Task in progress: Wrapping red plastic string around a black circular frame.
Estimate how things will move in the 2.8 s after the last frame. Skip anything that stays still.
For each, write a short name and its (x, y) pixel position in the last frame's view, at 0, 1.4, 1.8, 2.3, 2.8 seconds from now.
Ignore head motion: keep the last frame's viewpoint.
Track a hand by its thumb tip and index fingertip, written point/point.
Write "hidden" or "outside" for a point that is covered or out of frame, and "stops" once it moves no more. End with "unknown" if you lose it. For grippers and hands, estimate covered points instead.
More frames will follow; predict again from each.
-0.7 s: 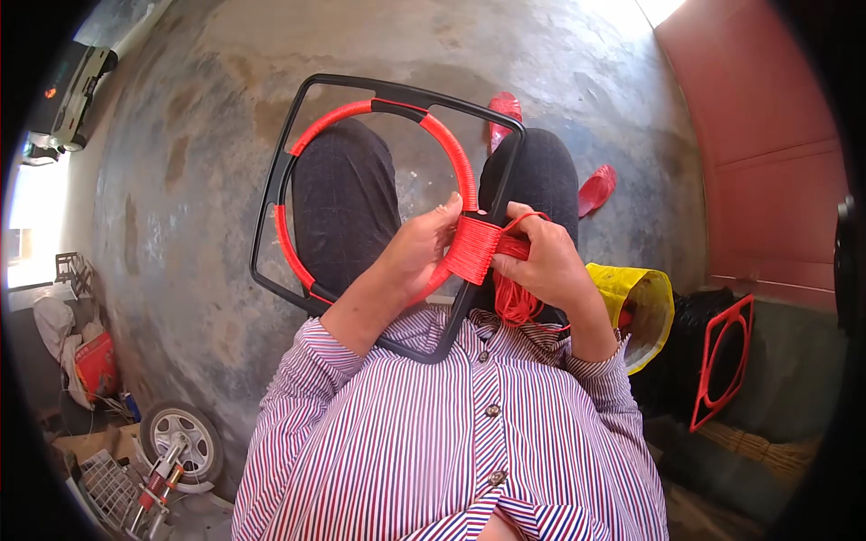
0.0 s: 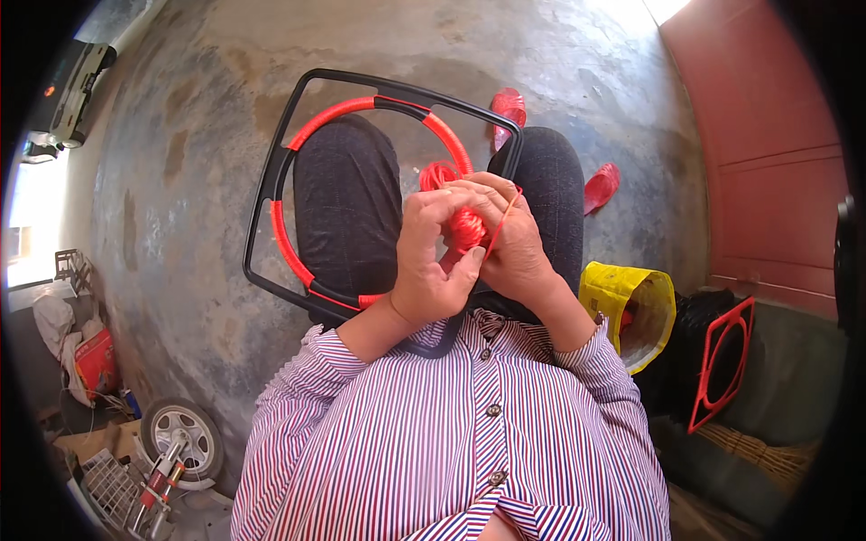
bundle of red plastic string: (453, 210) (545, 279) (554, 254) (551, 251) (546, 254)
left hand: (476, 247)/(465, 195) (448, 197)/(485, 201) (450, 220)/(486, 205) (451, 221)/(483, 210) (451, 218)/(478, 211)
right hand: (457, 237)/(456, 193) (518, 264)/(516, 249) (587, 220)/(569, 212) (545, 221)/(550, 226) (532, 229)/(538, 233)

